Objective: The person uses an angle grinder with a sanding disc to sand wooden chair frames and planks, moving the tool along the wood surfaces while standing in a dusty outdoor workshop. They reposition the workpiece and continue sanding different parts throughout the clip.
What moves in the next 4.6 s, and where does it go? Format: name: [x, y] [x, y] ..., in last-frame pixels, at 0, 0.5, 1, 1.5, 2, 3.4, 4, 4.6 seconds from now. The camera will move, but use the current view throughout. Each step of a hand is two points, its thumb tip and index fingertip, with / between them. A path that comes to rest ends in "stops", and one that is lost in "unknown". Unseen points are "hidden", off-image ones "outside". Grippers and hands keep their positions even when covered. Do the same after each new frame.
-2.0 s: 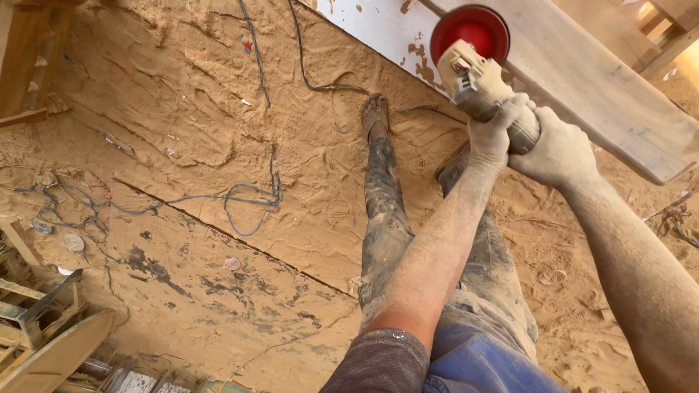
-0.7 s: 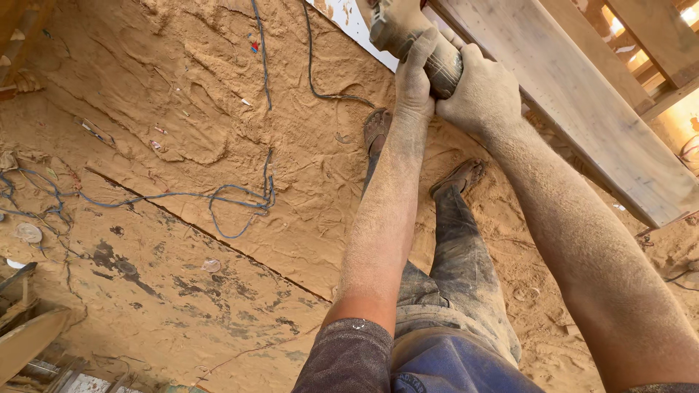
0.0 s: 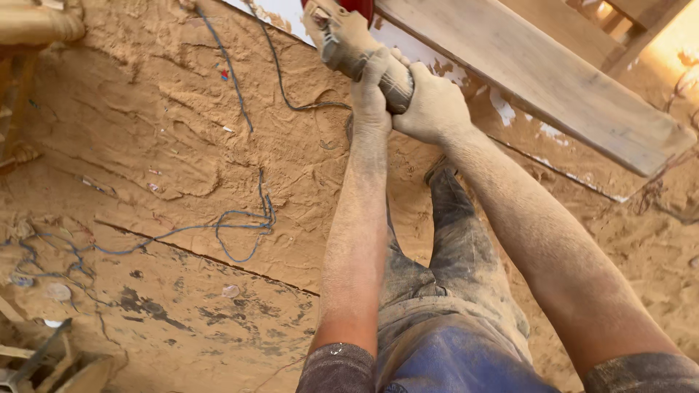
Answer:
angle grinder with red sanding disc: [352, 46] [469, 112] [540, 148] [469, 100] [518, 129] [504, 153] [580, 185] [582, 181]
left hand: [385, 58]/[386, 51] [505, 125]/[498, 113] [583, 163]/[569, 153] [502, 109]/[496, 94] [560, 140]/[554, 132] [533, 180]/[515, 172] [580, 229]/[547, 200] [570, 223]/[544, 195]
right hand: [394, 114]/[413, 82] [504, 179]/[523, 149] [565, 208]/[588, 180] [515, 163]/[529, 127] [552, 191]/[571, 154] [504, 224]/[517, 196] [521, 236]/[519, 219] [533, 237]/[525, 217]

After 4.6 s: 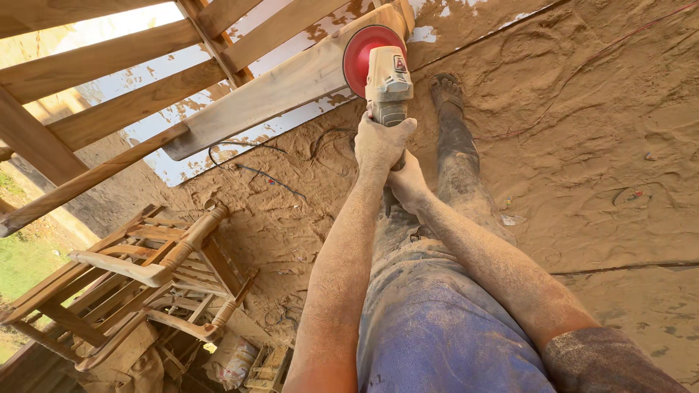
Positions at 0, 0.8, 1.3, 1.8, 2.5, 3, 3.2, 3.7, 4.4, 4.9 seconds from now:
angle grinder with red sanding disc: [387, 87] [370, 69] [392, 72] [356, 92] [355, 81] [380, 114] [346, 121] [366, 106] [359, 81] [278, 102]
left hand: [410, 124]/[384, 118] [397, 108]/[376, 104] [410, 115]/[384, 109] [385, 117]/[378, 116] [384, 107]/[376, 106] [409, 140]/[386, 136] [381, 141]/[369, 137] [395, 133]/[383, 129] [384, 115]/[378, 109] [301, 130]/[304, 131]
right hand: [372, 166]/[377, 149] [359, 158]/[365, 138] [369, 154]/[378, 137] [357, 170]/[377, 146] [363, 162]/[380, 147] [379, 182]/[383, 164] [365, 191]/[379, 168] [370, 180]/[379, 158] [349, 159]/[367, 140] [285, 183]/[306, 154]

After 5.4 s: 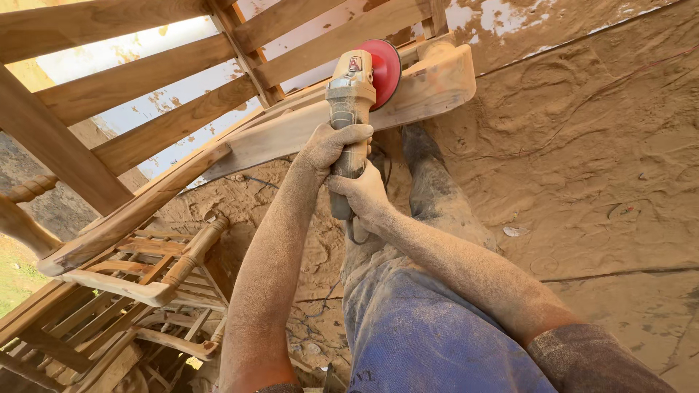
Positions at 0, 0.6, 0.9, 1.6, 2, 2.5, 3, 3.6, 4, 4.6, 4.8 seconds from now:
angle grinder with red sanding disc: [353, 98] [366, 91] [326, 107] [336, 101] [352, 95] [396, 75] [332, 102] [355, 120] [381, 114] [276, 149] [297, 140]
left hand: [368, 129]/[365, 135] [375, 122]/[372, 126] [337, 129]/[336, 135] [344, 129]/[345, 134] [363, 121]/[363, 124] [400, 103]/[395, 110] [340, 122]/[341, 125] [367, 156]/[359, 159] [399, 152]/[383, 141] [299, 165]/[299, 165] [323, 159]/[321, 157]
right hand: [330, 180]/[337, 165] [323, 158]/[330, 148] [289, 166]/[297, 159] [295, 165]/[301, 156] [306, 154]/[314, 146] [336, 127]/[339, 123] [289, 154]/[296, 150] [328, 194]/[333, 179] [366, 196]/[362, 183] [299, 211]/[296, 200] [321, 206]/[317, 195]

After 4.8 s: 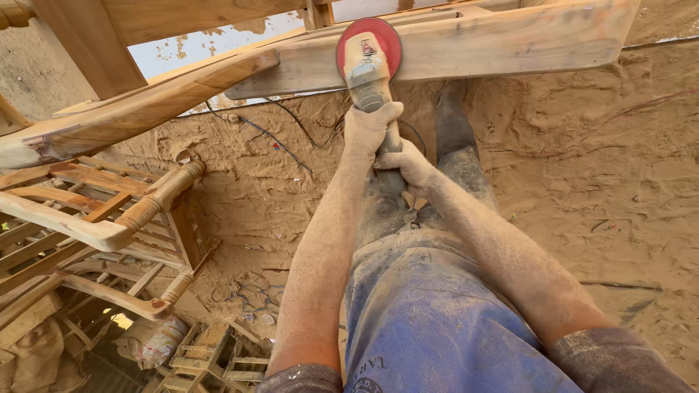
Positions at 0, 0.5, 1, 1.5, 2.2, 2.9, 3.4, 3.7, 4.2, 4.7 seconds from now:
angle grinder with red sanding disc: [368, 76] [365, 63] [322, 63] [375, 68] [385, 89] [484, 76] [329, 91] [359, 91] [373, 94] [327, 89]
left hand: [398, 106]/[384, 106] [398, 89]/[380, 93] [357, 78]/[343, 88] [411, 88]/[386, 96] [415, 119]/[396, 116] [494, 124]/[463, 104] [360, 110]/[348, 108] [392, 113]/[374, 111] [401, 121]/[386, 119] [362, 109]/[348, 110]
right hand: [378, 163]/[371, 150] [383, 148]/[373, 135] [353, 138]/[345, 131] [401, 148]/[393, 138] [396, 174]/[388, 154] [447, 170]/[443, 144] [361, 166]/[351, 148] [385, 170]/[377, 152] [390, 174]/[383, 157] [367, 163]/[356, 147]

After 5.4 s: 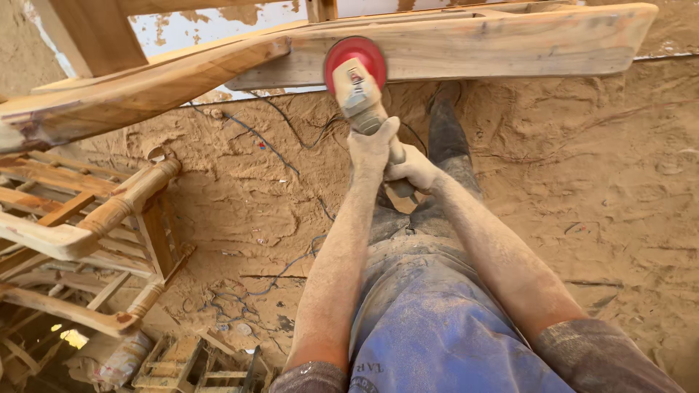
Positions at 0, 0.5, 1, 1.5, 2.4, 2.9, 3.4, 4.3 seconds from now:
angle grinder with red sanding disc: [359, 96] [459, 99] [519, 91] [352, 179] [151, 247] [111, 148] [32, 169] [73, 152]
left hand: [394, 123]/[376, 122] [484, 135]/[453, 122] [538, 135]/[496, 117] [401, 201]/[398, 193] [224, 267]/[185, 243] [193, 197]/[136, 181] [128, 200]/[124, 178] [141, 192]/[127, 161]
right hand: [388, 177]/[378, 161] [443, 185]/[435, 160] [486, 181]/[477, 158] [405, 250]/[393, 221] [237, 313]/[230, 258] [169, 278]/[175, 224] [120, 294]/[141, 231] [134, 245]/[159, 195]

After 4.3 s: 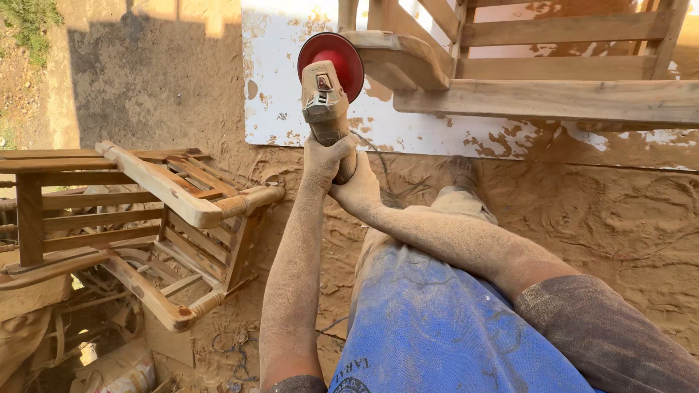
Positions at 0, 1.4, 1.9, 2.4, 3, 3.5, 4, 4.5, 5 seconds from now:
angle grinder with red sanding disc: [327, 102] [352, 73] [305, 69] [287, 98] [307, 86] [213, 105] [183, 59] outside outside
left hand: [354, 136]/[341, 123] [362, 118]/[348, 111] [321, 102]/[315, 107] [305, 127]/[309, 128] [325, 121]/[325, 121] [233, 142]/[247, 138] [198, 108]/[216, 103] outside outside
right hand: [320, 180]/[349, 151] [296, 152]/[305, 135] [265, 158]/[279, 134] [280, 187]/[305, 159] [291, 180]/[313, 153] [228, 193]/[257, 156] [192, 157]/[229, 123] [182, 38]/[236, 14] outside

